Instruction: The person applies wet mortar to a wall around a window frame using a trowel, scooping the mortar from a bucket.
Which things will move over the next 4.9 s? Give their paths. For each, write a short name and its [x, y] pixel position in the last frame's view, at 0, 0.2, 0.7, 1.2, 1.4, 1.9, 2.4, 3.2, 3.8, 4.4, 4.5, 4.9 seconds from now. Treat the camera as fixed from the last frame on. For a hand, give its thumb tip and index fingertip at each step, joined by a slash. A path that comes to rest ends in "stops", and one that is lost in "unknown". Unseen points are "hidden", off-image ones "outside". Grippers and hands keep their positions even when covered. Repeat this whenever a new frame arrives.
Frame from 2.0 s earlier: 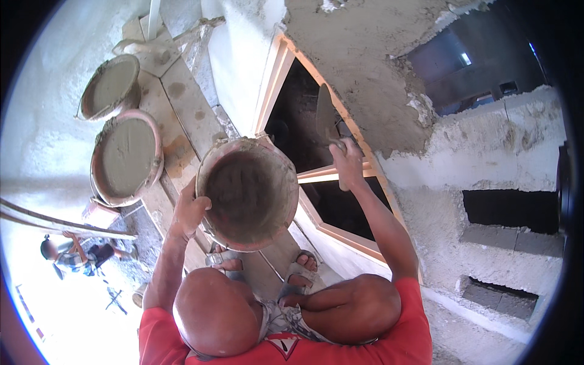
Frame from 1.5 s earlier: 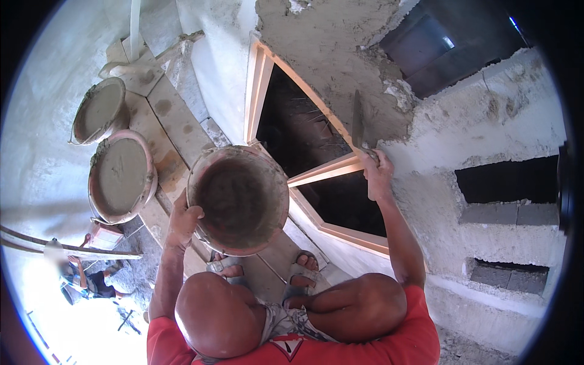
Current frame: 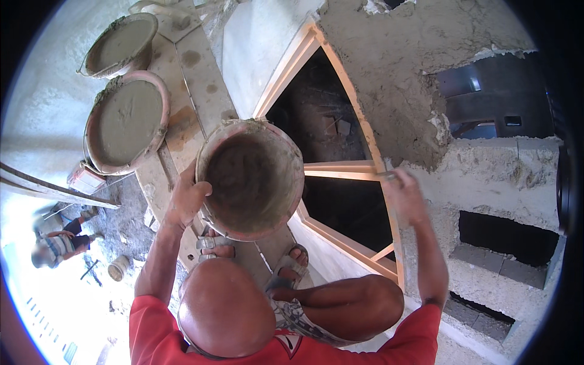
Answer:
pink mortar bucket: [250, 180] [252, 179] [252, 180] [252, 179] [251, 179] [249, 180] [251, 177] [256, 180] [284, 183] [309, 177] [312, 180] [309, 169]
wooden-handled trowel: [385, 175] [376, 159] [389, 117] [417, 109] [419, 106] [425, 83] [431, 81] [422, 135] [316, 162] [316, 183] [326, 165] [348, 156]
left hand: [207, 188]/[211, 158] [209, 185]/[214, 154] [208, 187]/[213, 156] [209, 187]/[212, 153] [207, 186]/[211, 154] [207, 185]/[211, 153] [206, 186]/[211, 153] [220, 186]/[223, 154] [243, 184]/[249, 154] [272, 173]/[281, 140] [281, 175]/[291, 140] [282, 167]/[287, 134]
right hand: [387, 179]/[391, 170] [367, 164]/[372, 157] [399, 129]/[405, 124] [428, 128]/[428, 127] [431, 124]/[432, 125] [444, 89]/[449, 97] [446, 102]/[448, 77] [431, 152]/[429, 139] [323, 173]/[322, 161] [335, 201]/[332, 187] [339, 196]/[336, 184] [360, 176]/[360, 165]

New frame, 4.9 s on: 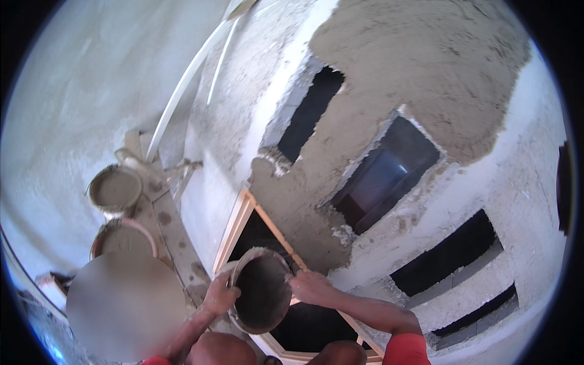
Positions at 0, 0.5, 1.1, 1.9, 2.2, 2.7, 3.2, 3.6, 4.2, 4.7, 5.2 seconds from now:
pink mortar bucket: [258, 290] [248, 286] [233, 274] [219, 263] [210, 271] [206, 282] [204, 283] [201, 285] [200, 283] [197, 282] [194, 283]
wooden-handled trowel: [285, 278] [257, 298] [264, 268] [235, 281] [233, 240] [296, 187] [262, 206] [267, 195] [300, 212] [250, 189] [282, 173]
left hand: [240, 290]/[240, 271] [235, 291]/[232, 267] [216, 280]/[214, 255] [199, 277]/[197, 254] [190, 287]/[187, 266] [184, 299]/[180, 278] [183, 297]/[179, 278] [179, 300]/[175, 280] [179, 298]/[176, 277] [175, 298]/[173, 279] [174, 299]/[172, 281]
right hand: [296, 289]/[295, 282] [273, 309]/[274, 305] [280, 276]/[279, 272] [254, 291]/[256, 284] [258, 257]/[261, 244] [300, 204]/[302, 200] [268, 221]/[272, 219] [272, 209]/[276, 205] [308, 230]/[315, 221] [255, 198]/[255, 186] [285, 192]/[286, 191]

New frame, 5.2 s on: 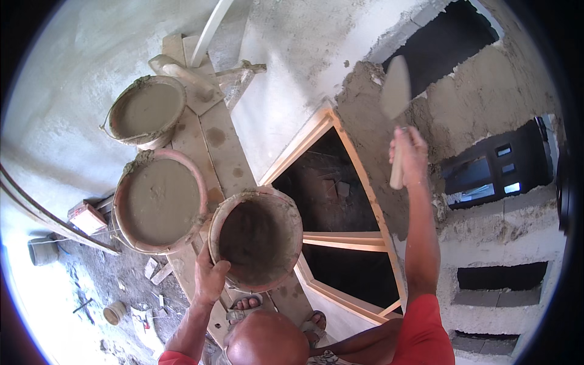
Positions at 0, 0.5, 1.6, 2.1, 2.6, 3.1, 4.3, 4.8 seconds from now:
pink mortar bucket: [255, 239] [256, 237] [258, 238] [262, 239] [295, 252] [294, 263] [312, 253] [328, 232]
wooden-handled trowel: [396, 105] [342, 127] [396, 161] [325, 211] [304, 240] [301, 246] [305, 275] [331, 236]
left hand: [227, 264]/[224, 236] [222, 260]/[222, 239] [226, 261]/[224, 236] [233, 262]/[232, 233] [265, 268]/[262, 234] [264, 269]/[267, 240] [293, 266]/[292, 233] [299, 250]/[297, 209]
right hand: [396, 132]/[394, 130] [335, 143]/[333, 146] [382, 182]/[379, 181] [339, 244]/[339, 230] [324, 259]/[324, 252] [316, 263]/[317, 255] [315, 288]/[317, 283] [347, 262]/[345, 258]

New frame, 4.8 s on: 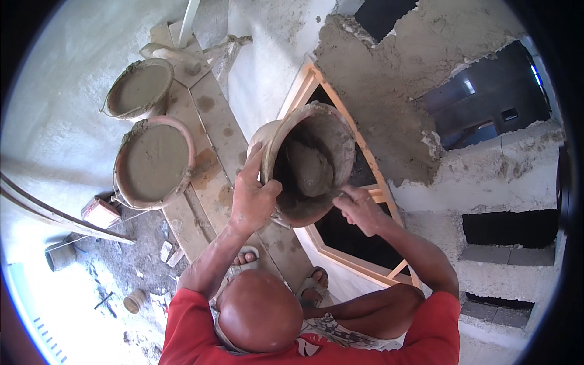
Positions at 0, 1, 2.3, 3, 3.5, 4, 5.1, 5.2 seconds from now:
pink mortar bucket: [304, 164] [272, 119] [251, 201] [529, 248] hidden [488, 354] [398, 185] [397, 192]
wooden-handled trowel: [318, 178] hidden [483, 25] hidden hidden hidden [450, 227] [423, 228]
left hand: [276, 184]/[272, 146] [210, 172]/[197, 113] [77, 360]/[91, 182] unknown

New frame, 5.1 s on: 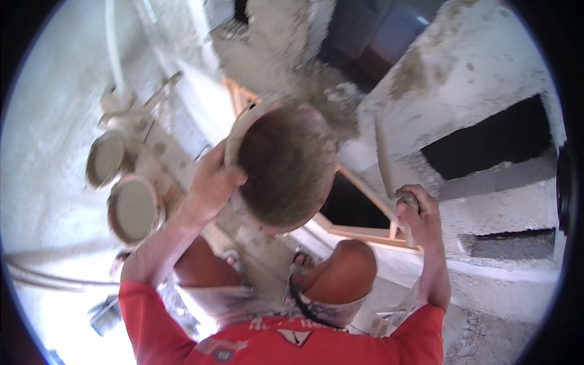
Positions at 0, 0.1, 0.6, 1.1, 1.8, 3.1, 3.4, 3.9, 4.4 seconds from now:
pink mortar bucket: [281, 164] [283, 171] [282, 185] [289, 172] [283, 173] [285, 194] [287, 196] [291, 200] [283, 202]
wooden-handled trowel: [389, 178] [355, 190] [305, 172] [291, 192] [347, 206] [431, 145] [454, 136] [448, 151] [442, 165]
left hand: [246, 177]/[254, 140] [248, 178]/[257, 142] [260, 183]/[267, 146] [255, 180]/[259, 146] [251, 178]/[263, 148] [256, 193]/[271, 159] [260, 191]/[271, 164] [257, 194]/[269, 164] [258, 197]/[270, 169]
right hand: [399, 208]/[399, 193] [383, 213]/[381, 196] [322, 191]/[325, 188] [314, 207]/[316, 196] [403, 247]/[408, 219] [457, 174]/[461, 158] [475, 175]/[482, 157] [419, 198]/[427, 175] [450, 197]/[448, 186]

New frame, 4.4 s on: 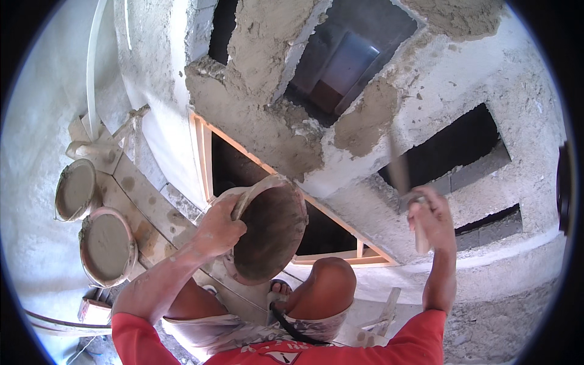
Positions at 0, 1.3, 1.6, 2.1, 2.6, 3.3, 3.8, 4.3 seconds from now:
pink mortar bucket: [263, 229] [263, 228] [260, 229] [264, 230] [270, 226] [259, 215] [271, 215] [271, 211]
wooden-handled trowel: [400, 178] [422, 104] [404, 149] [367, 157] [424, 157] [279, 195] [299, 208] [279, 232]
left hand: [239, 225]/[247, 199] [244, 224]/[248, 198] [240, 225]/[244, 198] [245, 226]/[249, 201] [247, 222]/[253, 194] [234, 212]/[243, 184] [245, 215]/[251, 184] [257, 209]/[261, 180]
right hand: [411, 203]/[407, 194] [448, 129]/[429, 121] [419, 169]/[412, 165] [371, 193]/[378, 186] [421, 195]/[425, 188] [302, 217]/[296, 202] [319, 220]/[313, 207] [292, 244]/[294, 240]

